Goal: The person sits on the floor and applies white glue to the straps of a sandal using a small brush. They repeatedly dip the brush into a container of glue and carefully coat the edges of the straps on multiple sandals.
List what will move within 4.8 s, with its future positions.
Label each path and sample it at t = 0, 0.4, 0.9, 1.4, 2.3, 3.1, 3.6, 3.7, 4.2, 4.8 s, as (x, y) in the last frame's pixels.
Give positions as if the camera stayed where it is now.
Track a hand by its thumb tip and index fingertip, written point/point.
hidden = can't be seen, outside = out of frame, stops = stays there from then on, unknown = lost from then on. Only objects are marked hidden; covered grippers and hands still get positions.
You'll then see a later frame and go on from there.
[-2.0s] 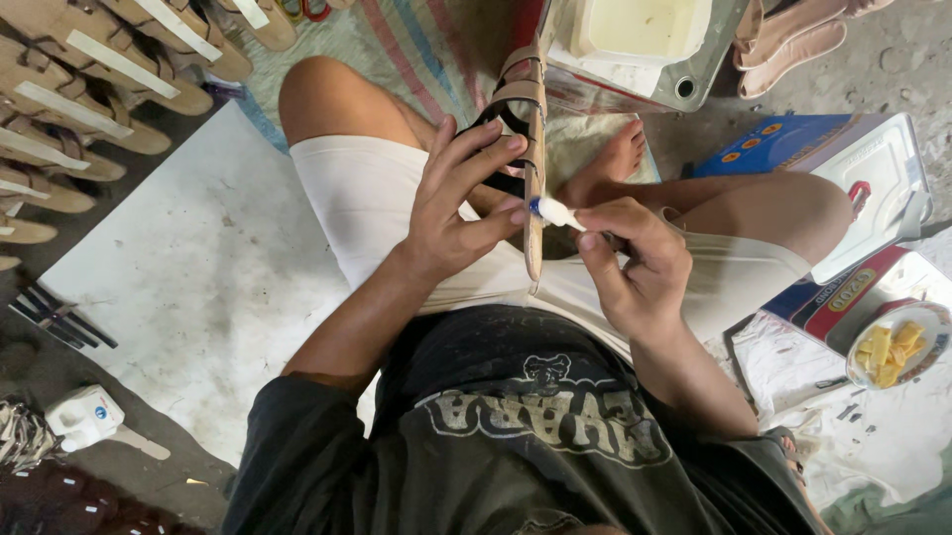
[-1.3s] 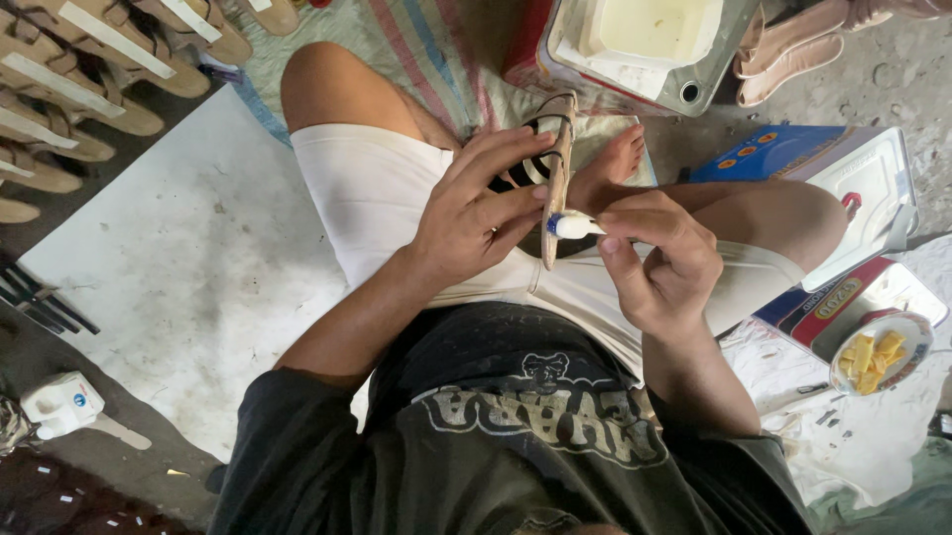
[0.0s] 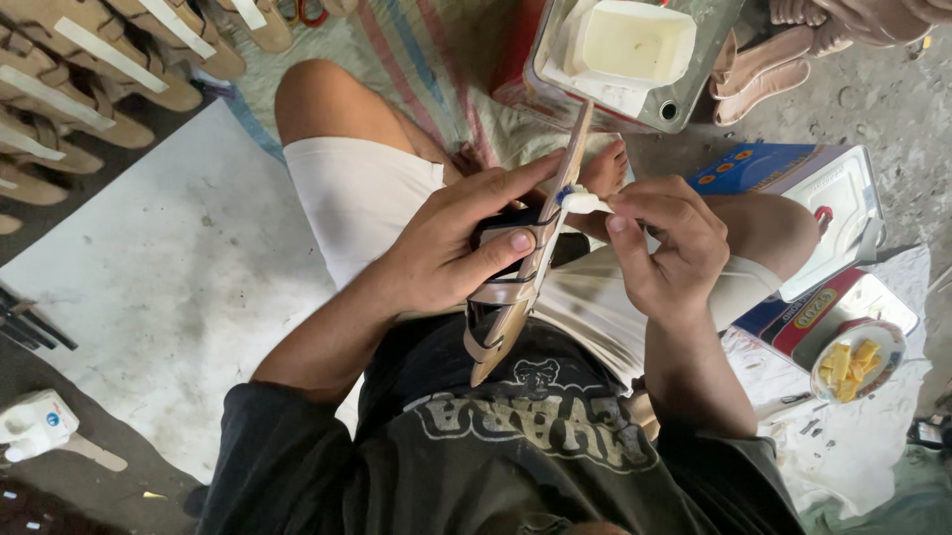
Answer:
white toothbrush with blue bristles: (599, 207) (593, 221) (601, 224) (594, 237) (597, 236) (610, 209) (617, 195) (588, 241) (578, 260) (580, 256)
tan strappy sandal: (528, 253) (529, 252) (530, 250) (531, 248) (534, 254) (511, 253) (512, 194) (515, 198) (516, 208) (517, 210)
left hand: (533, 239)/(551, 152) (535, 232)/(552, 146) (530, 229)/(545, 145) (536, 230)/(541, 148) (535, 241)/(551, 157) (478, 220)/(512, 182) (507, 249)/(481, 130) (516, 255)/(485, 134) (523, 261)/(489, 134) (524, 263)/(488, 137)
right hand: (615, 212)/(622, 203) (608, 218)/(617, 214) (617, 225)/(625, 218) (606, 235)/(612, 230) (610, 232)/(613, 224) (687, 78)/(677, 61) (636, 207)/(634, 196) (605, 245)/(603, 235) (590, 257)/(595, 252) (601, 259)/(603, 250)

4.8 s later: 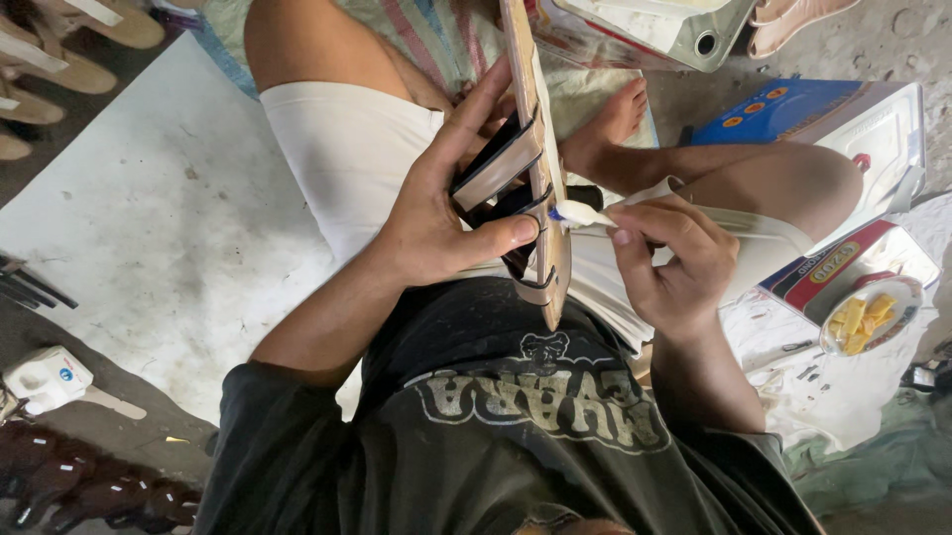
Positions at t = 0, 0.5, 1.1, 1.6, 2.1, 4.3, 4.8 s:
white toothbrush with blue bristles: (598, 218) (590, 234) (591, 257) (583, 273) (578, 258) outside outside
left hand: (535, 229)/(494, 76) (533, 225)/(492, 65) (525, 222)/(488, 72) (522, 213)/(477, 72) (511, 217)/(483, 86) (467, 2)/outside unknown
right hand: (622, 221)/(625, 212) (608, 228)/(616, 224) (613, 244)/(616, 241) (607, 252)/(611, 252) (600, 250)/(602, 241) outside (512, 207)/(546, 162)

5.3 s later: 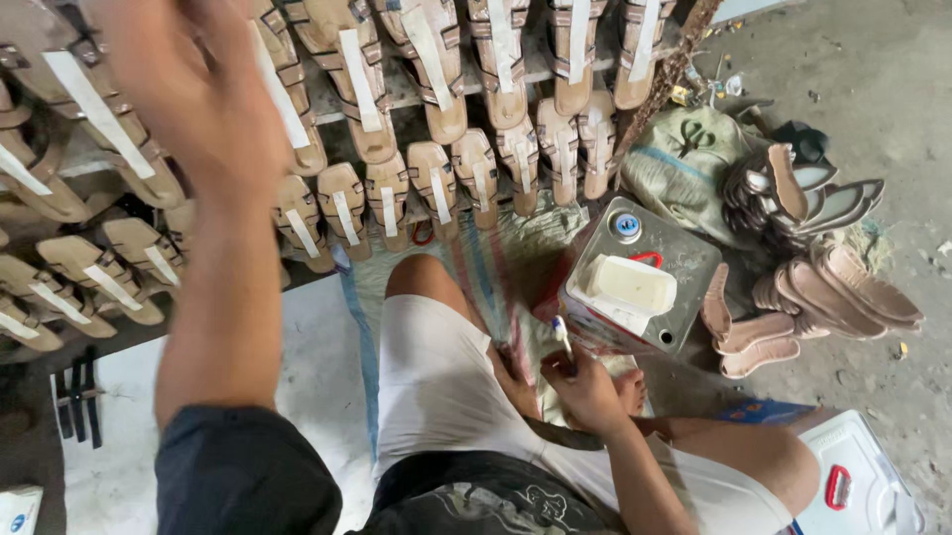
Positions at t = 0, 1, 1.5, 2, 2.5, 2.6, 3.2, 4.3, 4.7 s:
white toothbrush with blue bristles: (564, 336) (663, 335) (654, 309) (576, 395) (579, 388) (581, 388) (577, 415) (595, 424) (599, 417)
tan strappy sandal: hidden (535, 387) (524, 368) (535, 341) (538, 340) (540, 342) (549, 352) (561, 389) (565, 397)
right hand: (539, 361)/(548, 355) (662, 354)/(676, 345) (673, 330)/(664, 315) (586, 417)/(586, 401) (590, 402)/(592, 388) (590, 403)/(592, 388) (587, 418)/(590, 410) (601, 423)/(608, 415) (610, 415)/(618, 409)

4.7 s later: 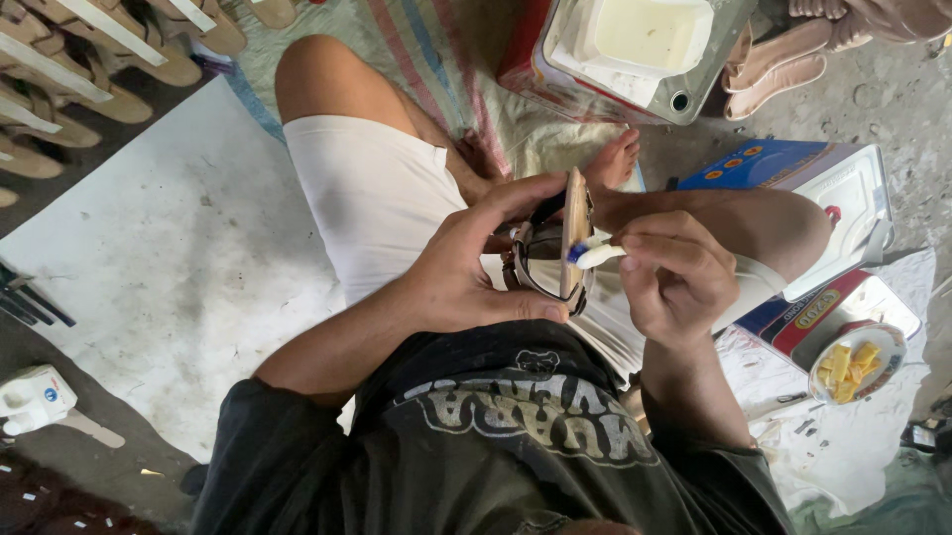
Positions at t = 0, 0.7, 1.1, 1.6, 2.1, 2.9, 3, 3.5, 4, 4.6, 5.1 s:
white toothbrush with blue bristles: (610, 253) (618, 284) (683, 54) (669, 129) (593, 224) (590, 257) (593, 250) (588, 264) (611, 184) (679, 54) (666, 130)
tan strappy sandal: (565, 241) (567, 274) (518, 240) (522, 234) (543, 268) (536, 264) (541, 262) (539, 261) (539, 288) (521, 273) (511, 214)
left hand: (556, 314)/(555, 176) (555, 314)/(555, 170) (484, 151)/(530, 147) (500, 157)/(516, 123) (533, 223)/(541, 155) (525, 225)/(528, 152) (528, 229)/(531, 154) (526, 233)/(531, 154) (515, 229)/(539, 165) (486, 204)/(541, 193) (487, 187)/(485, 111)
right hand: (624, 247)/(637, 241) (644, 270)/(648, 267) (692, 61)/(693, 46) (683, 138)/(682, 125) (604, 227)/(611, 220) (606, 250)/(615, 242) (611, 248)/(618, 241) (602, 257)/(612, 250) (615, 207)/(618, 198) (689, 76)/(688, 62) (679, 137)/(680, 126)

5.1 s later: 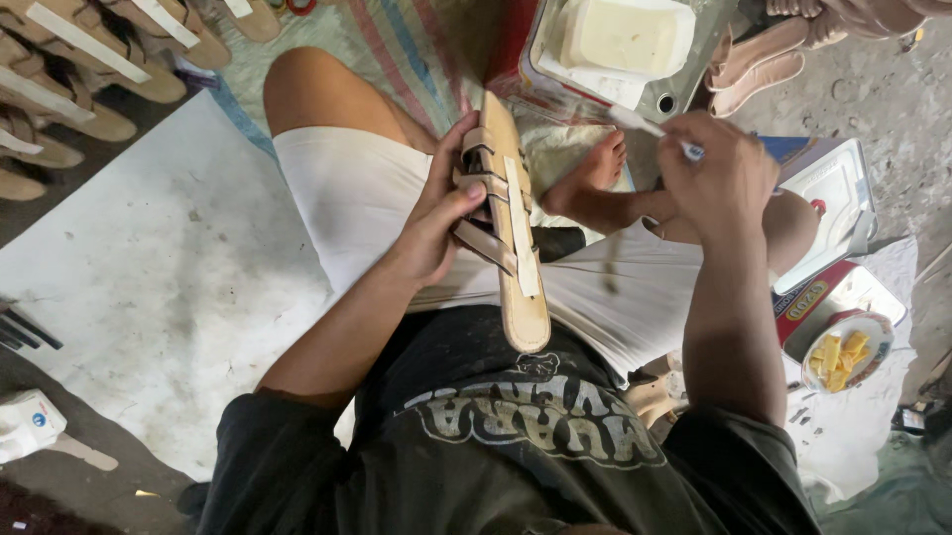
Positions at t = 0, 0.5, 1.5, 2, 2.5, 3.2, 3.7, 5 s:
white toothbrush with blue bristles: (654, 131) (575, 230) (664, 63) (650, 133) (571, 231) (579, 272) (587, 282) (674, 239)
tan strappy sandal: (506, 218) (531, 249) (524, 330) (499, 202) (515, 213) (502, 202) (503, 207) (569, 177)
left hand: (482, 193)/(476, 117) (520, 237)/(508, 144) (491, 362)/(528, 224) (488, 245)/(443, 115) (517, 278)/(464, 129) (512, 246)/(443, 109) (513, 258)/(444, 126) (543, 230)/(499, 124)
right hand: (668, 137)/(668, 127) (586, 235)/(589, 224) (685, 84)/(684, 68) (666, 143)/(666, 135) (584, 232)/(589, 222) (590, 268)/(600, 260) (605, 278)/(608, 267) (630, 208)/(654, 205)

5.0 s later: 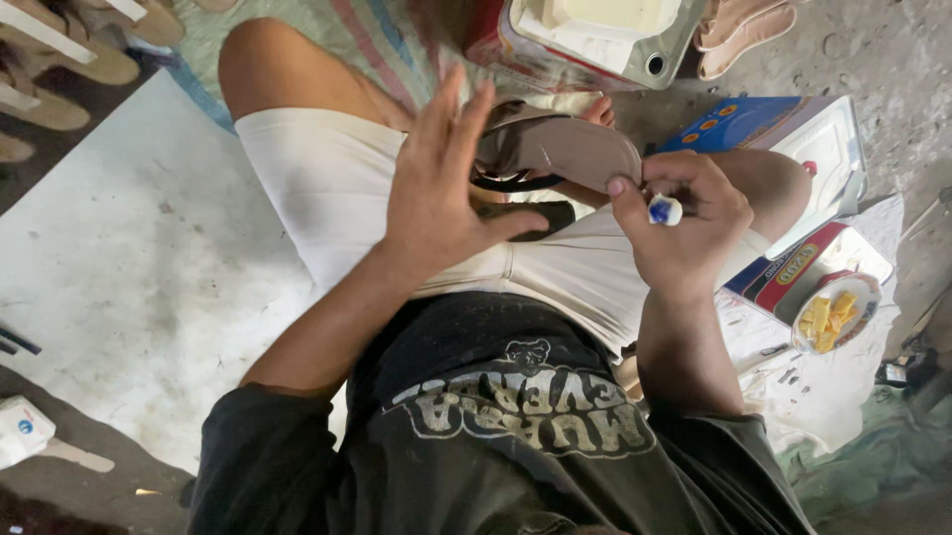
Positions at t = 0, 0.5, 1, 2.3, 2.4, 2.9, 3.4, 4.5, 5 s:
white toothbrush with blue bristles: (665, 210) (651, 12) (642, 104) (582, 197) (604, 156) (589, 164) (585, 185) (567, 217) (673, 170)
tan strappy sandal: (553, 149) (509, 135) (492, 146) (528, 184) (533, 200) (518, 226) (512, 233) (513, 223) (502, 189)
left hand: (529, 206)/(476, 93) (526, 170)/(480, 77) (499, 189)/(477, 171) (519, 225)/(520, 147) (523, 236)/(535, 156) (523, 233)/(541, 117) (526, 216)/(537, 104) (516, 200)/(514, 99) (473, 156)/(485, 98)
right hand: (618, 178)/(644, 174) (666, 21)/outside (659, 114)/(655, 98) (594, 206)/(598, 193) (612, 178)/(615, 163) (597, 174)/(604, 161) (593, 188)/(604, 176) (579, 217)/(587, 206) (674, 183)/(668, 169)

